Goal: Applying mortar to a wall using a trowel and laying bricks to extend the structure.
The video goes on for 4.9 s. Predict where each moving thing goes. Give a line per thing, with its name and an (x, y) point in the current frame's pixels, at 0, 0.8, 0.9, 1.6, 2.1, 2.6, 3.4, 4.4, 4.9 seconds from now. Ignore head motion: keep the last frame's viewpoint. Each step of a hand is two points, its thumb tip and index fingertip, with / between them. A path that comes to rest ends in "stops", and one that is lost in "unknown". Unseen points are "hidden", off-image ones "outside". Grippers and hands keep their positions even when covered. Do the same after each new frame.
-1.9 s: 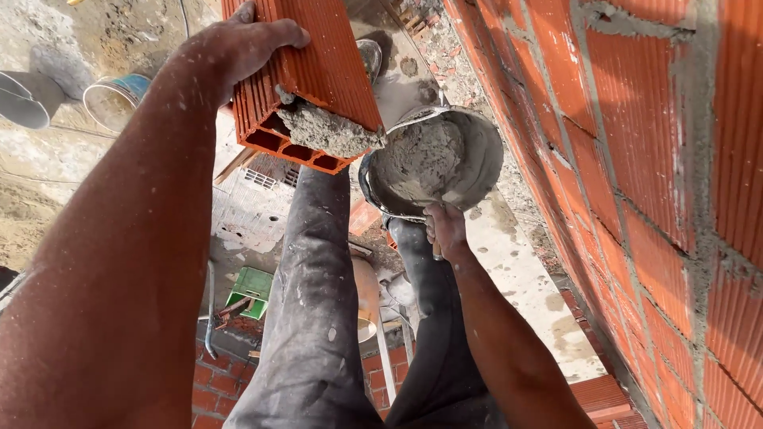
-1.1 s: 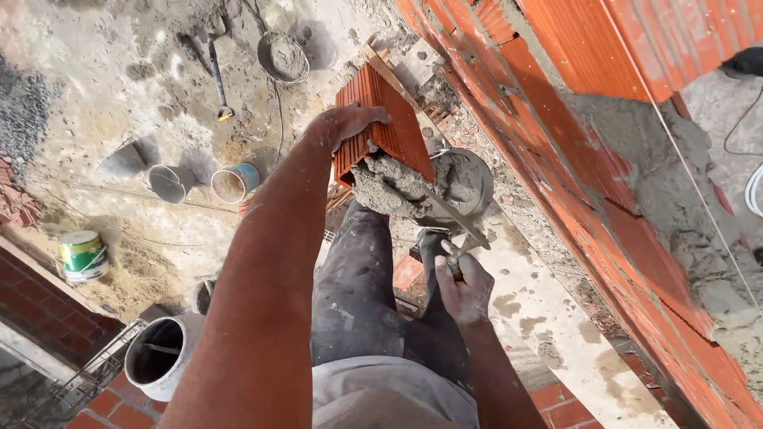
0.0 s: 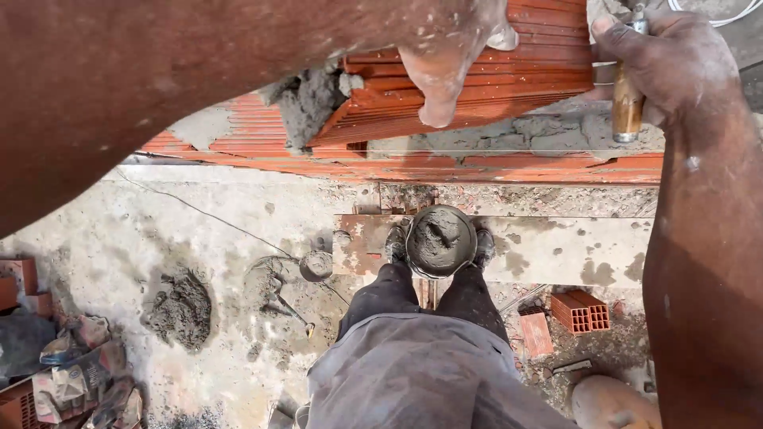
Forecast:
steel trowel with wooden handle: (632, 48) (564, 61) (561, 60) (608, 241) (519, 302) (481, 370) (535, 346) (670, 208) (530, 137)
red hollow brick with mortared end: (459, 72) (447, 117) (445, 118) (438, 119) (438, 120) (437, 121) (444, 111) (440, 119) (436, 118)
left hand: (468, 175)/(542, 70) (399, 160)/(454, 115) (400, 159)/(449, 116) (437, 118)/(441, 76) (444, 117)/(434, 83) (445, 119)/(436, 83) (446, 112)/(440, 78) (443, 133)/(439, 86) (442, 132)/(434, 88)
right hand: (593, 21)/(597, 44) (525, 107)/(537, 110) (521, 106)/(534, 104) (527, 243)/(532, 238) (480, 319)/(473, 327) (445, 379)/(438, 399) (485, 348)/(478, 364) (585, 181)/(564, 190) (569, 118)/(558, 134)

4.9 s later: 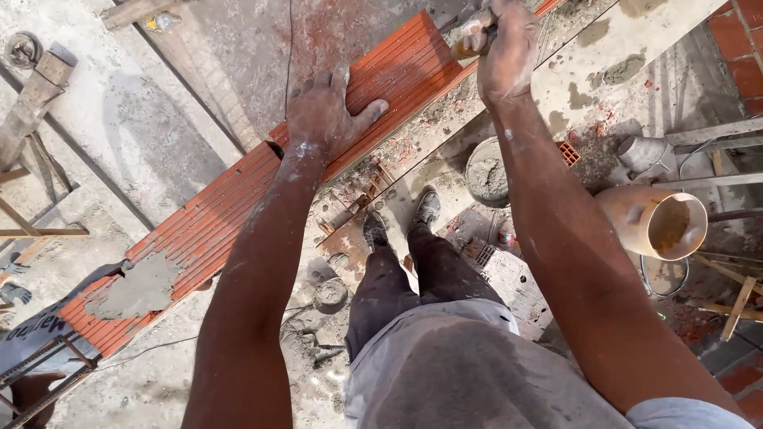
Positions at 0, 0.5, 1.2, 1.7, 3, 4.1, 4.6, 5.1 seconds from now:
steel trowel with wooden handle: (470, 45) (575, 76) (336, 195) (467, 193) (516, 52) (607, 94) (443, 156) (419, 130)
red hollow brick with mortared end: (367, 93) (375, 90) (373, 119) (395, 111) (370, 98) (381, 98) (381, 107) (372, 113)
left hand: (387, 102)/(340, 67) (387, 103)/(345, 61) (371, 158)/(352, 68) (375, 151)/(343, 72) (360, 152)/(328, 73) (357, 151)/(334, 72) (350, 154)/(323, 86) (348, 150)/(321, 91)
right hand: outside/(495, 23) (508, 101)/(485, 104) (316, 214)/(304, 220) (445, 225)/(436, 230) (435, 69)/(425, 80) (525, 87)/(505, 88) (412, 170)/(398, 185) (390, 141)/(375, 156)

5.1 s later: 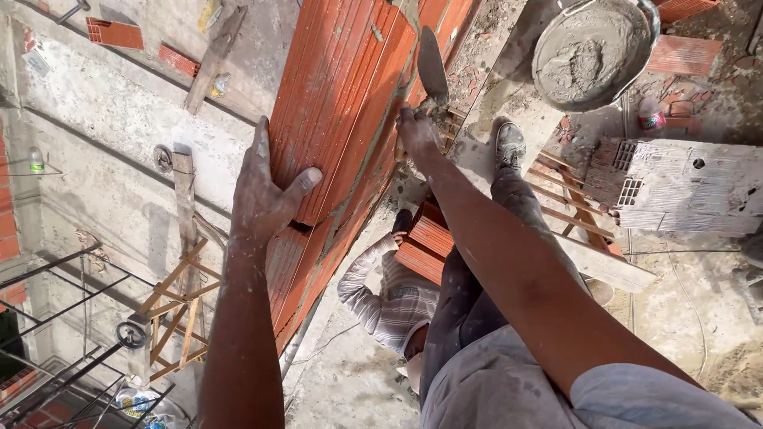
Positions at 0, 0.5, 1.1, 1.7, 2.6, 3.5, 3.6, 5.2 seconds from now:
steel trowel with wooden handle: (432, 72) (356, 224) (637, 72) (435, 211) (407, 140) (377, 226) (389, 213) (299, 16)
red hollow brick with mortared end: (328, 107) (316, 127) (313, 108) stops
left hand: (317, 166)/(261, 116) (314, 173)/(255, 124) (282, 249)/(244, 207) (291, 250)/(242, 204) (478, 387)/(481, 384) (534, 327)/(550, 316) (528, 322)/(544, 315) unknown
right hand: (402, 104)/(397, 127) (337, 251)/(332, 266) (647, 123)/(647, 146) (465, 218)/(511, 221) (428, 122)/(444, 99) (392, 216)/(415, 183) (401, 202)/(414, 172) outside

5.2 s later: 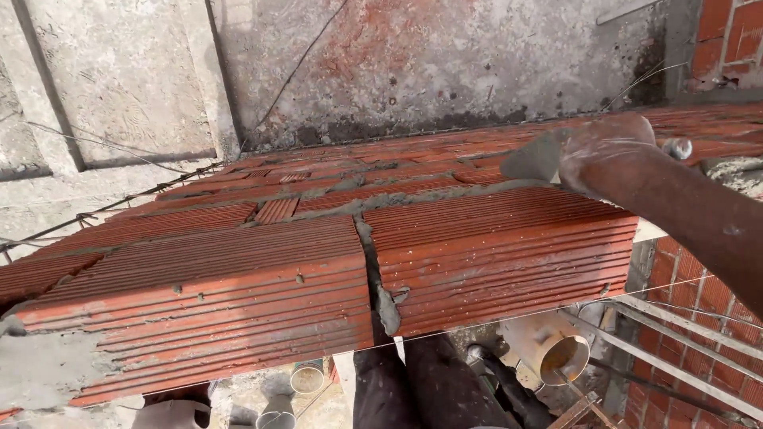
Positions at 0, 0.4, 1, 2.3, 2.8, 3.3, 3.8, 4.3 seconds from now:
steel trowel with wooden handle: (536, 161) (360, 179) (330, 290) (374, 195) (421, 209) (363, 213) (424, 244) (620, 272)
right hand: (591, 162)/(599, 190) (400, 172)/(425, 180) (462, 422)/(517, 401) (458, 148)/(424, 113) (509, 109)/(479, 129) (487, 160)/(463, 158) (498, 259)/(492, 201) (685, 329)/(696, 312)

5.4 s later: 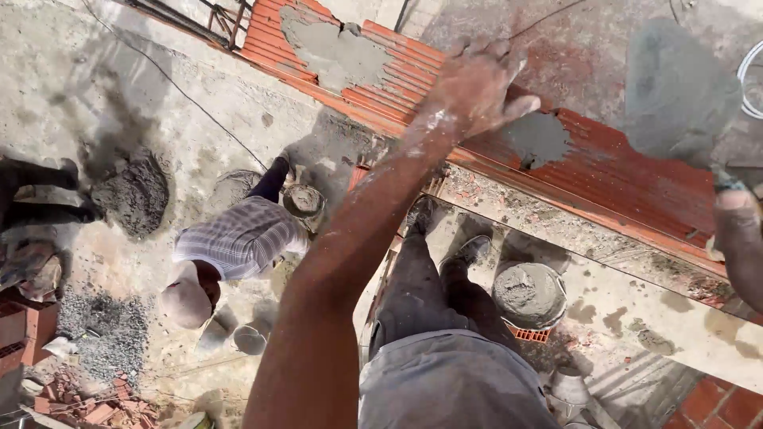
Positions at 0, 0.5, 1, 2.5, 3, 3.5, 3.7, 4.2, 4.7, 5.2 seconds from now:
steel trowel with wooden handle: (680, 101) (411, 6) (399, 12) hidden (574, 401) outside outside outside (653, 355) (464, 207)
left hand: (539, 101)/(515, 57) (483, 39)/(476, 62) (554, 92)/(516, 97) (454, 221)/(442, 209) (388, 284)/(370, 278) (450, 291)/(432, 280) (419, 268)/(403, 269) (455, 271)/(439, 273) (489, 333)/(459, 320) (387, 241)/(378, 249)
right hand: (710, 243)/(716, 248) (444, 4)/(463, 17) (425, 4)/(451, 28) outside (564, 425)/outside outside outside outside (653, 386)/(665, 400) (475, 236)/(476, 233)

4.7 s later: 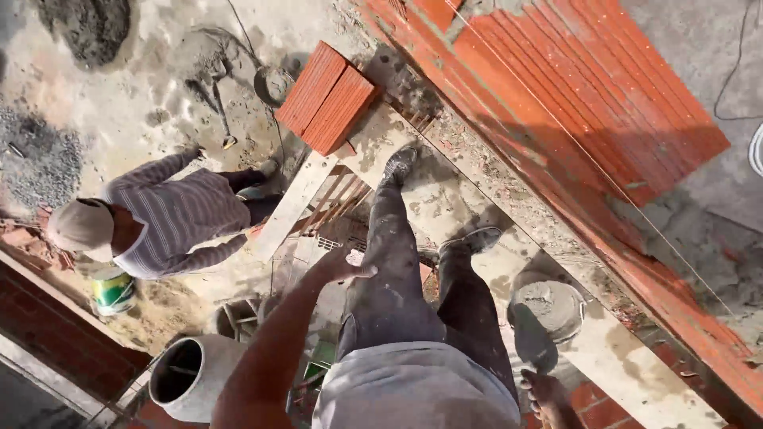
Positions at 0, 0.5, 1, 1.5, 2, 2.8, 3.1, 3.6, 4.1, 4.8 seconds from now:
steel trowel with wooden handle: (534, 340) (416, 131) (359, 74) (397, 64) (502, 158) (476, 211) (541, 272) outside (558, 360) (541, 318)
red ribbed hollow brick: (340, 111) (340, 111) (346, 116) (347, 144) (443, 219) (470, 257) (504, 281) (547, 383) (489, 279) (492, 269)
red ribbed hollow brick: (310, 87) (310, 87) (307, 122) (336, 109) (437, 179) (449, 212) stops
left hand: (375, 260)/(357, 242) (324, 143)/(314, 150) (287, 120)/(291, 134) (279, 117)/(288, 119) (379, 192)/(385, 199) (414, 255)/(423, 260) (448, 241)/(452, 253) (510, 371)/(587, 395) (485, 307)/(515, 266) (478, 295)/(505, 262)
right hand: (519, 367)/(524, 382) (414, 166)/(418, 165) (344, 74)/(359, 77) (382, 102)/(392, 89) (477, 190)/(495, 184) (489, 244)/(499, 233) (524, 315)/(548, 312) outside (535, 361)/(527, 365) (522, 328)/(519, 329)

